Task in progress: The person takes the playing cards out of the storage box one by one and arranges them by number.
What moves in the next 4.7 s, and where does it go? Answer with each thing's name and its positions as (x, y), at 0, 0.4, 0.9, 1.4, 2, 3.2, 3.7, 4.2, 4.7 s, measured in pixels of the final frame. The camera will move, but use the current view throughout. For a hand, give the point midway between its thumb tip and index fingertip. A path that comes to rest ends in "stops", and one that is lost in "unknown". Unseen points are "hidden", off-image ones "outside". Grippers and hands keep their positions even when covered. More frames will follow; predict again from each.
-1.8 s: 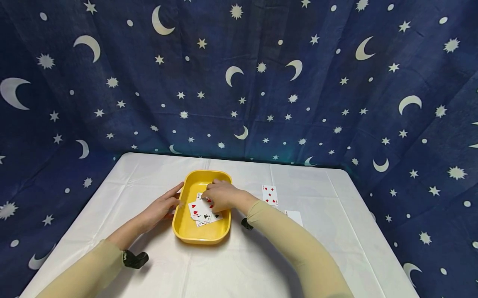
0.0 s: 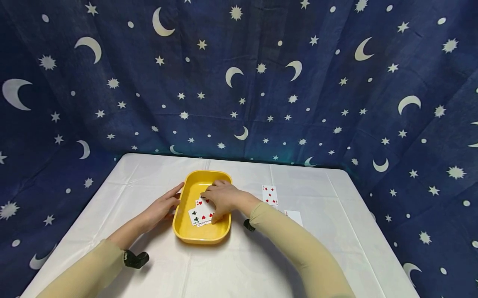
four of hearts playing card: (206, 209) (206, 209) (206, 209) (205, 209) (215, 199) (270, 218) (275, 236) (277, 251) (277, 254)
right hand: (206, 210) (207, 211) (207, 212) (208, 211) (215, 200) (271, 219) (277, 238) (278, 252) (278, 256)

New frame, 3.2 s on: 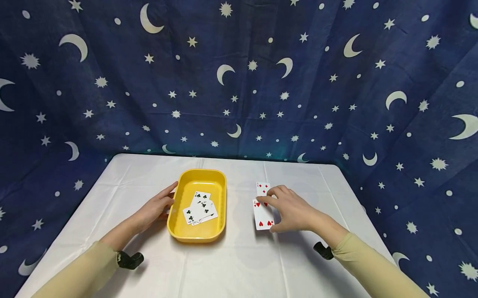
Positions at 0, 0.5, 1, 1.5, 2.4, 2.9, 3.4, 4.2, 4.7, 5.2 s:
four of hearts playing card: (264, 214) (269, 232) (271, 247) (272, 249) stops
right hand: (265, 215) (271, 233) (272, 248) (272, 251) (273, 249) (268, 228) (241, 201) (211, 193) (203, 201) (203, 211)

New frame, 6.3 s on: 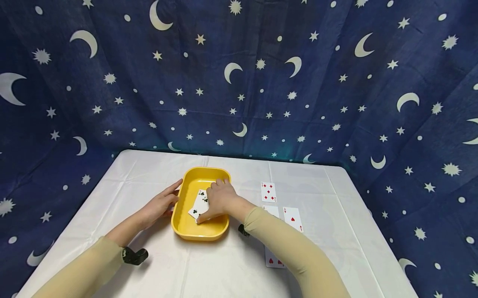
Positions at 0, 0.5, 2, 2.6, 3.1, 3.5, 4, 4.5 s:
four of clubs playing card: (201, 209) (204, 207) (204, 207) (203, 204) (209, 199) (218, 197) (240, 197) (258, 206)
right hand: (205, 210) (205, 210) (209, 212) (204, 207) (208, 201) (218, 199) (240, 199) (258, 207)

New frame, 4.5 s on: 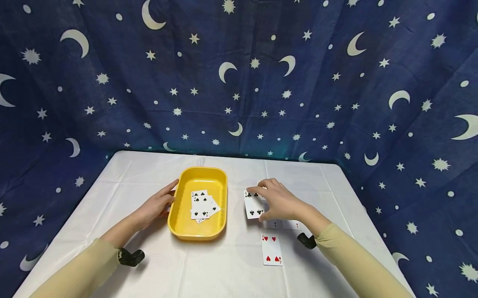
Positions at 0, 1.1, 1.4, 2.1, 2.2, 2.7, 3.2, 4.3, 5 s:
four of clubs playing card: (254, 204) (291, 232) (296, 240) (298, 248) (298, 248) (299, 248) (296, 253) stops
right hand: (254, 206) (291, 235) (295, 243) (296, 251) (296, 250) (297, 250) (300, 247) (239, 196) (205, 199)

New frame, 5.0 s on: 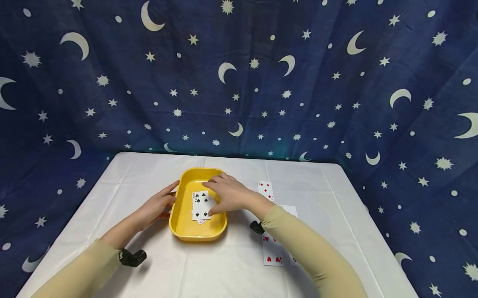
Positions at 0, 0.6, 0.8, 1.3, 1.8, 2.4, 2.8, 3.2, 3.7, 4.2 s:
four of spades playing card: (201, 208) (201, 208) (201, 208) (201, 208) (201, 208) (202, 206) (204, 201) (210, 200) (227, 200) (253, 207)
right hand: (206, 200) (202, 208) (203, 210) (204, 211) (204, 212) (201, 208) (204, 203) (210, 201) (228, 201) (255, 208)

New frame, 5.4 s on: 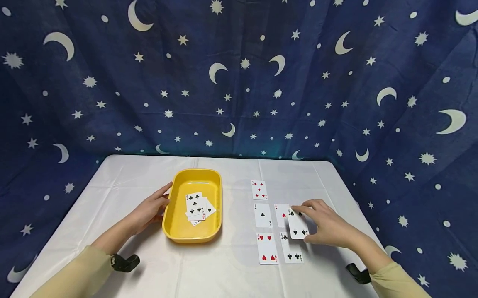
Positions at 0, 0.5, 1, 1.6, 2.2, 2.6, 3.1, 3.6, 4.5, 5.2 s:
four of spades playing card: (298, 223) (313, 235) (317, 245) stops
right hand: (301, 225) (316, 236) (319, 246) (320, 247) (320, 248) (318, 235) (289, 207) (240, 191) (197, 198) (195, 205)

